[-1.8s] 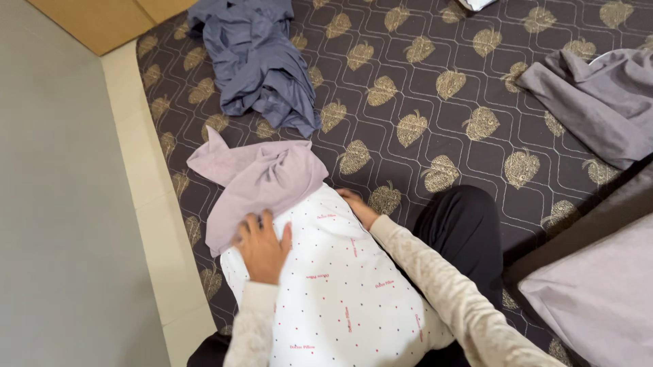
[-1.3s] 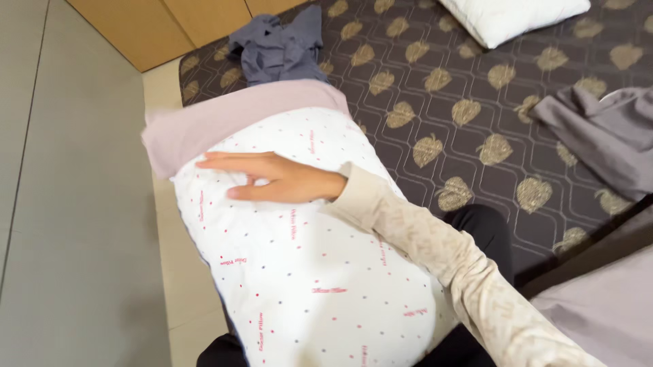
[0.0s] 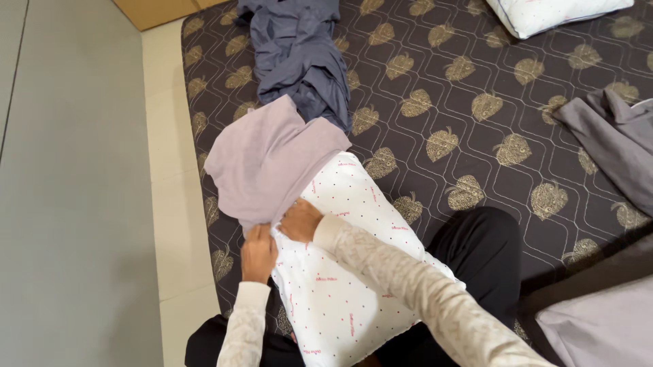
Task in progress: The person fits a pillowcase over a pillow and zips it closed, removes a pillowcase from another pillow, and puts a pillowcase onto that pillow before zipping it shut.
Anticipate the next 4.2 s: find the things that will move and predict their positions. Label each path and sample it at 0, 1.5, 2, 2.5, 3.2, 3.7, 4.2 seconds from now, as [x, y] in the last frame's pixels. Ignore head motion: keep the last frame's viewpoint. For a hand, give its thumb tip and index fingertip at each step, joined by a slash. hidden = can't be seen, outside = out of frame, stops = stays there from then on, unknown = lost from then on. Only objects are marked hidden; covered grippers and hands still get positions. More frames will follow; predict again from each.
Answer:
white dotted pillow: [342, 260] [327, 252] [340, 248] [334, 250] [348, 238] [342, 245] [349, 249]
pale pink pillowcase: [270, 163] [278, 151] [277, 161] [279, 150] [312, 137] [287, 148] [300, 128]
left hand: [270, 237]/[268, 227] [246, 210]/[237, 211] [265, 240]/[262, 236] [251, 221]/[257, 203] [361, 187]/[368, 175] [287, 194]/[282, 178] [286, 180]/[288, 170]
right hand: [283, 230]/[290, 224] [274, 246]/[275, 235] [264, 219]/[261, 204] [257, 238]/[258, 191] [390, 173]/[387, 167] [304, 146]/[299, 146] [311, 204]/[306, 191]

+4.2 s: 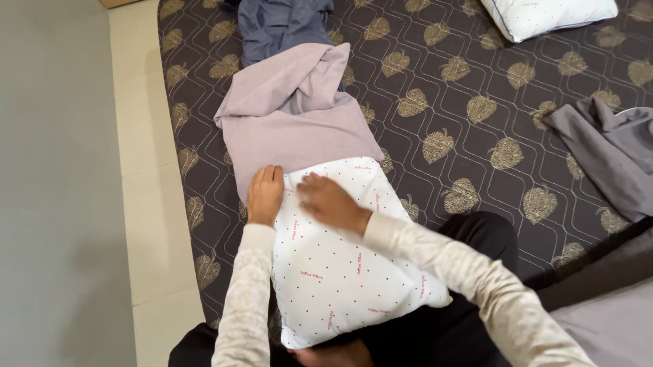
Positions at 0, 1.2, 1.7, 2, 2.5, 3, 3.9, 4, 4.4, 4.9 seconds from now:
white dotted pillow: [342, 250] [347, 248] [340, 253] [352, 249] [339, 267] [325, 263] [314, 269] [303, 271] [354, 249] [349, 261]
pale pink pillowcase: [291, 122] [284, 133] [286, 144] [290, 133] [292, 141] [280, 142] [263, 133] [259, 127] [331, 140] [326, 142]
left hand: [276, 177]/[278, 167] [260, 228]/[256, 225] [254, 245]/[254, 241] [334, 174]/[331, 162] [353, 195]/[359, 189] [240, 235]/[223, 219] [230, 240]/[204, 195] [221, 253]/[200, 200] [364, 205]/[358, 180] [352, 181]/[356, 177]
right hand: [304, 205]/[299, 190] [276, 240]/[280, 226] [287, 249]/[274, 232] [356, 185]/[366, 159] [338, 189]/[339, 183] [301, 241]/[311, 203] [252, 206]/[252, 188] [266, 196]/[264, 172] [364, 227]/[361, 220] [361, 219]/[361, 201]

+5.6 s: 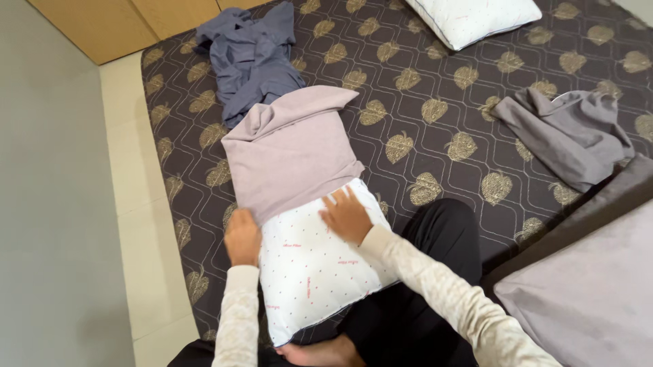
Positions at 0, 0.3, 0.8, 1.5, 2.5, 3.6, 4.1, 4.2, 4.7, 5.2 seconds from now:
white dotted pillow: [316, 255] [325, 276] [342, 275] [318, 285] [299, 279] [292, 282] [303, 276] [294, 270] [298, 215] [298, 241]
pale pink pillowcase: [291, 153] [275, 181] [263, 198] [257, 187] [268, 180] [266, 177] [267, 178] [263, 170] [213, 127] [215, 171]
left hand: [254, 220]/[253, 215] [262, 277]/[261, 269] [271, 290]/[260, 280] [248, 261]/[242, 251] [365, 259]/[341, 224] [369, 252]/[341, 223] [237, 273]/[244, 270] [219, 268]/[233, 259] [399, 215]/[401, 199] [235, 249]/[220, 240]
right hand: [319, 211]/[323, 199] [310, 240]/[304, 224] [257, 153]/[259, 150] [306, 204]/[294, 190] [344, 205]/[343, 200] [352, 227]/[350, 219] [331, 300]/[292, 278] [328, 284]/[301, 265] [333, 266]/[323, 256] [300, 293]/[290, 281]

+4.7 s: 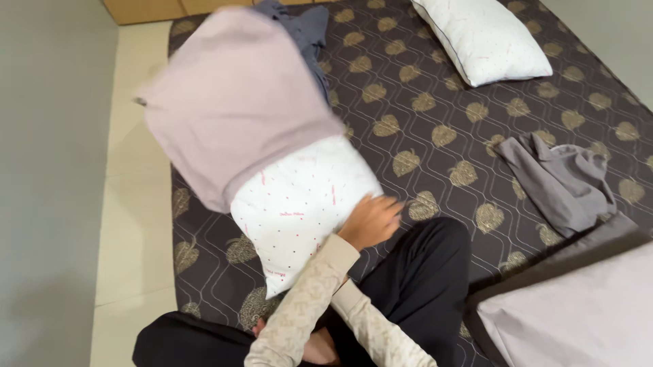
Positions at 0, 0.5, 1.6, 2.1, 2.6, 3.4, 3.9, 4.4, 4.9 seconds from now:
white dotted pillow: [301, 204] [297, 228] [303, 224] [309, 231] [263, 257] [277, 242] [312, 229] [324, 228] [326, 237]
pale pink pillowcase: [240, 107] [233, 147] [231, 157] [239, 161] [243, 164] [242, 161] [278, 144] [279, 138] [279, 153]
left hand: [397, 218]/[401, 203] [237, 223]/[225, 213] [228, 260]/[224, 249] [297, 184]/[298, 177] [321, 212]/[322, 205] [216, 246]/[207, 237] [340, 230]/[344, 211] [292, 194]/[296, 187] [305, 235]/[297, 224]
right hand: [325, 258]/[318, 247] [293, 274]/[285, 261] [244, 235]/[248, 223] [323, 190]/[326, 176] [298, 217]/[297, 212] [286, 255]/[259, 227] [336, 247]/[323, 239] [312, 216]/[313, 195] [316, 211]/[313, 202]

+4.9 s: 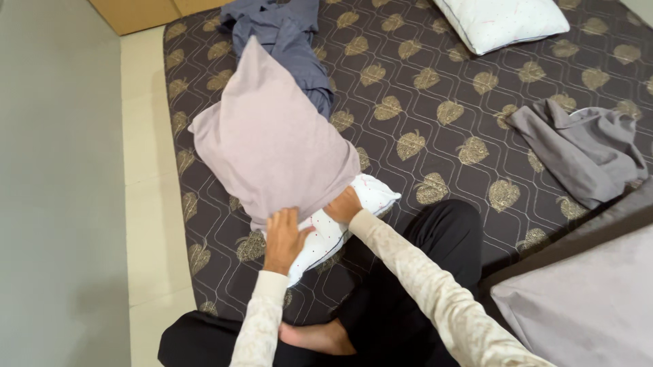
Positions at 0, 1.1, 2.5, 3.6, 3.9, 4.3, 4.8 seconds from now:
white dotted pillow: [332, 224] [320, 214] [309, 233] [330, 234] [320, 233] hidden hidden
pale pink pillowcase: [276, 143] [271, 139] [318, 140] [309, 149] [303, 147] [307, 146] [308, 149]
left hand: [308, 224]/[299, 213] [259, 216]/[257, 205] [366, 227]/[369, 218] [286, 227]/[278, 218] [268, 240]/[261, 226] [276, 247]/[271, 236] [286, 241]/[292, 224]
right hand: [319, 198]/[316, 189] [315, 235]/[298, 206] [339, 224]/[341, 216] [339, 225]/[349, 197] [323, 239]/[324, 224] [336, 208]/[337, 194] [373, 228]/[369, 218]

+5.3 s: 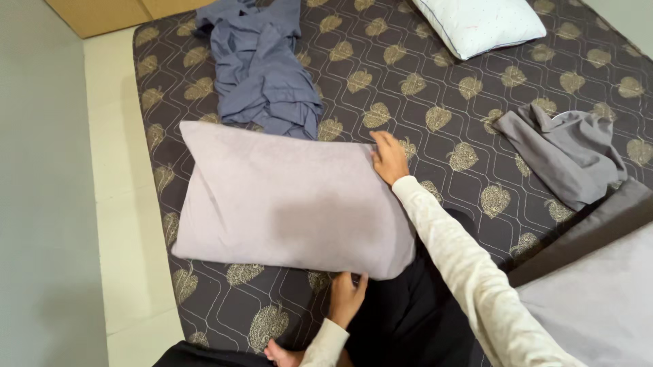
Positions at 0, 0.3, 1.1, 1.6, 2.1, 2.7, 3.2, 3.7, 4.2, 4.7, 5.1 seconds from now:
pale pink pillowcase: [296, 202] [305, 201] [319, 196] [313, 215] [280, 195] [273, 163] [303, 231] [295, 238] [292, 253] [291, 240] [297, 248]
left hand: [358, 266]/[353, 262] [225, 253]/[209, 249] [234, 256]/[232, 252] [240, 292]/[240, 278] [155, 224]/[152, 232] [114, 152]/[113, 164] [187, 315]/[184, 320] [293, 233]/[276, 206] [306, 263]/[286, 235] [233, 269]/[203, 258] [211, 257]/[208, 248]
right hand: [367, 155]/[367, 137] [391, 242]/[406, 239] [371, 267]/[361, 232] [392, 218]/[383, 215] [399, 129]/[392, 130] [391, 98]/[384, 88] [407, 227]/[397, 223] [299, 242]/[293, 204] [316, 268]/[306, 230] [354, 216]/[357, 186] [367, 181]/[373, 173]

